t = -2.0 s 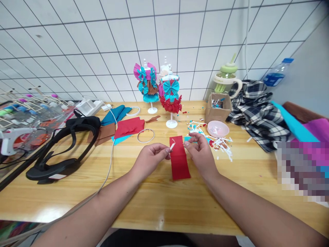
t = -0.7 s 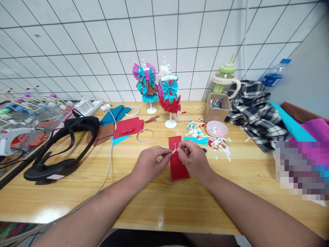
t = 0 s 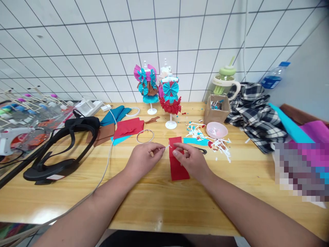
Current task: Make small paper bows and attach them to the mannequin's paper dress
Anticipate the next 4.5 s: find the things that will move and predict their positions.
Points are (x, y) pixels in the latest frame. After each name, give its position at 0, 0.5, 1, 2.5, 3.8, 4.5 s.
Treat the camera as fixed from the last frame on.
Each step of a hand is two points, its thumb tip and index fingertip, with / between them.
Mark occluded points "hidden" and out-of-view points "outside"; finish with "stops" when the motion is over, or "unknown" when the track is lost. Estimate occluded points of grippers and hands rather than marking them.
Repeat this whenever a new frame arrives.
red paper strip: (178, 160) (178, 160) (178, 160) (178, 160) (168, 147) (168, 146)
thin white tape strip: (170, 146) (173, 150) (173, 153) hidden hidden hidden
left hand: (162, 149)/(164, 149) (167, 155)/(169, 156) (153, 146)/(165, 135) (171, 164)/(172, 156) (171, 166)/(171, 167) (170, 163)/(173, 164)
right hand: (174, 152)/(174, 145) (176, 151)/(173, 153) (174, 156)/(172, 158) (197, 152)/(195, 155) (176, 165)/(174, 166) (175, 162)/(176, 165)

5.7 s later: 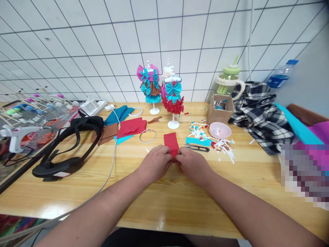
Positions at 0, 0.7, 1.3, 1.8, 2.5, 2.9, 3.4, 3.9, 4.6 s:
red paper strip: (172, 146) (175, 148) (173, 148) (173, 148) (173, 150) (174, 151) (174, 152) (174, 154) (174, 156)

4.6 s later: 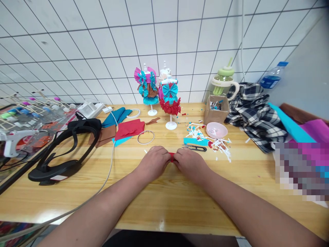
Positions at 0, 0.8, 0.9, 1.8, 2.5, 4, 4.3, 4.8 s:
red paper strip: (172, 156) (173, 159) (172, 160) (171, 159) (171, 162) (171, 149) (175, 150) (176, 153)
left hand: (171, 160)/(171, 162) (171, 159)/(171, 161) (171, 159)/(170, 162) (169, 161)/(171, 162) (170, 163)/(172, 165) (168, 153)/(168, 153) (169, 155)/(171, 155) (170, 156)/(173, 156)
right hand: (175, 160)/(176, 162) (176, 160)/(176, 161) (176, 160)/(177, 161) (176, 159)/(174, 162) (175, 161)/(174, 164) (171, 159)/(177, 153) (172, 158)/(181, 149) (172, 157)/(174, 155)

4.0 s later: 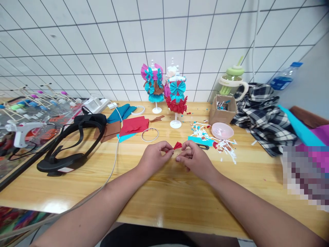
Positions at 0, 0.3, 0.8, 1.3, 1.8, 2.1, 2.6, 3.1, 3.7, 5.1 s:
red paper strip: (176, 147) (180, 149) (181, 151) (180, 150) (181, 163) (182, 167) (182, 167) (182, 169) (180, 158) (172, 160)
left hand: (173, 151)/(172, 151) (174, 153)/(176, 153) (175, 154)/(177, 154) (176, 151)/(176, 153) (176, 157)/(177, 159) (171, 163)/(179, 164) (172, 162)/(179, 165) (176, 166)/(181, 167) (176, 159)/(177, 158) (176, 158)/(176, 160)
right hand: (176, 158)/(182, 152) (177, 156)/(186, 148) (177, 155)/(179, 153) (176, 156)/(177, 151) (178, 157)/(179, 159) (178, 158)/(177, 165) (179, 162)/(179, 165) (182, 162)/(180, 163) (178, 160)/(177, 152) (182, 159)/(175, 160)

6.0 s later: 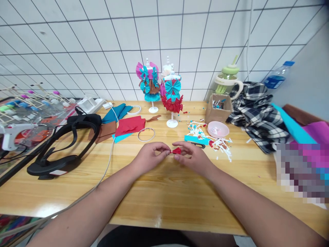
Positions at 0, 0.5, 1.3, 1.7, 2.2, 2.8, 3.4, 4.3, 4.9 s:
red paper strip: (175, 151) (171, 155) (173, 155) (168, 148) (165, 143) (167, 151) (167, 153) (172, 150) (171, 149)
black thread snips: (197, 145) (197, 145) (197, 145) (188, 145) (183, 149) (174, 153) stops
left hand: (171, 153)/(171, 153) (174, 164)/(176, 148) (172, 158)/(173, 159) (169, 151)/(170, 152) (167, 145)/(167, 150) (171, 151)/(171, 156) (172, 150)/(173, 156) stops
right hand: (174, 157)/(173, 144) (176, 154)/(174, 153) (176, 156)/(173, 153) (190, 151)/(191, 149) (184, 153)/(183, 153) (176, 152)/(176, 157) (176, 152)/(175, 158) (176, 152)/(174, 155) (175, 153)/(174, 159)

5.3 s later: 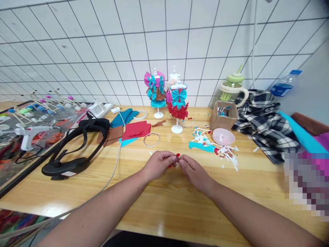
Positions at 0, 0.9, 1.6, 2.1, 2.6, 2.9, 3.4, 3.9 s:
black thread snips: (179, 161) (192, 156) (191, 159) (189, 160) (191, 161) (187, 151) (179, 157) (179, 158)
left hand: (178, 157)/(179, 163) (178, 155)/(178, 153) (176, 155)/(175, 159) (178, 163)/(181, 163) (178, 162)/(181, 164) (175, 156)/(176, 159) stops
right hand: (180, 160)/(178, 167) (180, 158)/(181, 156) (181, 159)/(181, 157) (181, 161)/(184, 165) (181, 160)/(178, 162) (186, 154)/(182, 157) (179, 159)/(180, 167) (179, 160)/(179, 167)

